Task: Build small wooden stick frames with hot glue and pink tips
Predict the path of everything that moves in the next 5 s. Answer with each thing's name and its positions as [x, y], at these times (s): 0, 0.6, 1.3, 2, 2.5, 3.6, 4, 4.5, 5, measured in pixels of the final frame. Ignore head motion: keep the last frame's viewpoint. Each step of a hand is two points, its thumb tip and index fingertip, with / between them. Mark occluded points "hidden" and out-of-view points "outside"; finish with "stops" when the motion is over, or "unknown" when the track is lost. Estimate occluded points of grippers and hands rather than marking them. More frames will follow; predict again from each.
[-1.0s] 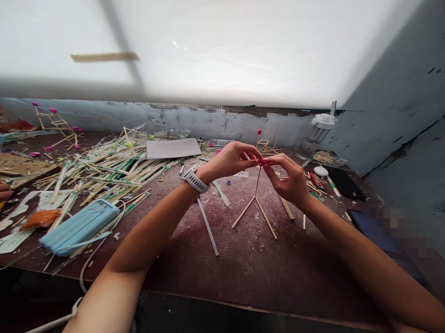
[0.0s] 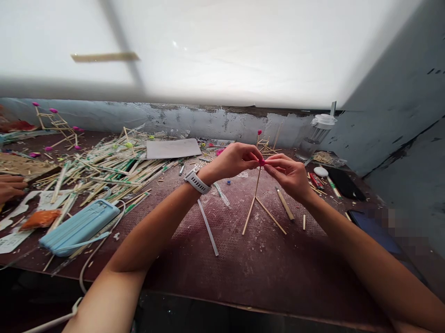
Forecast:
Y-shaped wooden stick frame with pink tip: [255, 194] [255, 194] [256, 193] [256, 194] [254, 195] [251, 196] [251, 197] [250, 201] [248, 201]
left hand: [263, 165]/[263, 164] [263, 166]/[263, 164] [263, 164]/[263, 164] [261, 164]/[258, 166] [256, 165]/[251, 161] [250, 153]/[254, 152] [257, 157]/[264, 159] [257, 173]/[264, 174] [254, 176]/[254, 181]
right hand: [263, 168]/[260, 165] [259, 168]/[259, 165] [256, 172]/[260, 166] [270, 163]/[269, 165] [266, 166]/[273, 178] [252, 186]/[252, 185] [251, 186]/[252, 184] [250, 190]/[251, 188] [248, 191]/[248, 189]

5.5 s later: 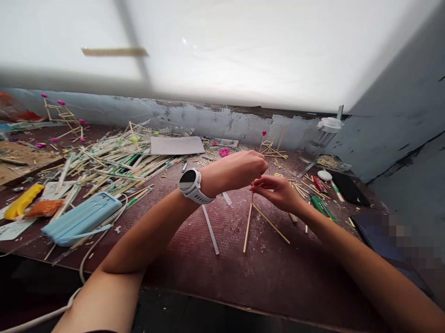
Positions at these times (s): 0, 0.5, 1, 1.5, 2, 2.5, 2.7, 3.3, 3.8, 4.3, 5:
Y-shaped wooden stick frame with pink tip: [252, 202] [251, 202] [250, 204] [250, 205] [247, 213] [251, 210] [252, 208] [253, 207] [249, 207] [252, 203] [258, 194]
left hand: [255, 174]/[252, 181] [253, 178]/[254, 181] [252, 175]/[252, 182] [252, 177]/[253, 186] [252, 173]/[262, 174] [258, 171]/[263, 171] [260, 170]/[268, 165] [260, 170]/[269, 164] [259, 172]/[271, 163] [260, 169]/[269, 160] [260, 161]/[265, 157]
right hand: [250, 191]/[251, 190] [250, 191]/[250, 191] [249, 192]/[249, 193] [247, 194]/[248, 193] [249, 197]/[244, 195] [251, 193]/[248, 190] [253, 190]/[250, 187] [252, 190]/[250, 186] [252, 191]/[248, 187] [254, 186]/[251, 183] [253, 181]/[254, 179]

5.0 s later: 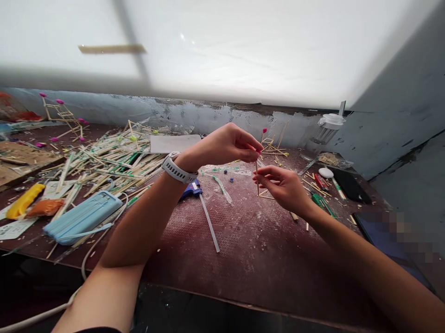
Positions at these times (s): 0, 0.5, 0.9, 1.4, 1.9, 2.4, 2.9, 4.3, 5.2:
left hand: [260, 159]/[265, 154] [263, 158]/[271, 150] [258, 159]/[272, 152] [263, 158]/[265, 160] [263, 159]/[269, 160] [260, 160]/[269, 160] [261, 161]/[272, 157] [273, 152]/[278, 145] [270, 150]/[275, 143]
right hand: [253, 179]/[254, 177] [253, 178]/[255, 177] [256, 177]/[256, 175] [255, 179]/[255, 178] [254, 180]/[254, 178] [254, 181]/[253, 178] [255, 180]/[254, 178] [260, 169]/[261, 169] [260, 171]/[261, 170]

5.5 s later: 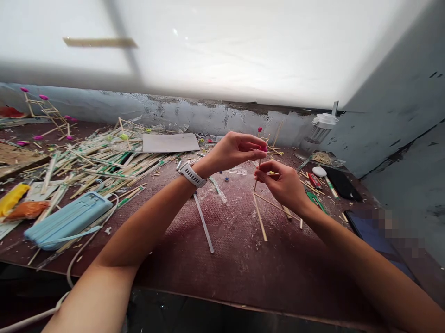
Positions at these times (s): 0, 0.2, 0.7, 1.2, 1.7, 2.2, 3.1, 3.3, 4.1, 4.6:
left hand: [265, 156]/[269, 150] [262, 153]/[263, 151] [260, 156]/[264, 158] [258, 158]/[260, 167] [252, 162]/[256, 164] [248, 165]/[248, 173] [248, 164]/[250, 174] [250, 164]/[248, 176] [244, 171]/[243, 177] [249, 166]/[251, 171]
right hand: [253, 172]/[256, 173] [253, 173]/[255, 175] [250, 174]/[254, 176] [249, 177]/[252, 178] [248, 180]/[249, 181] stops

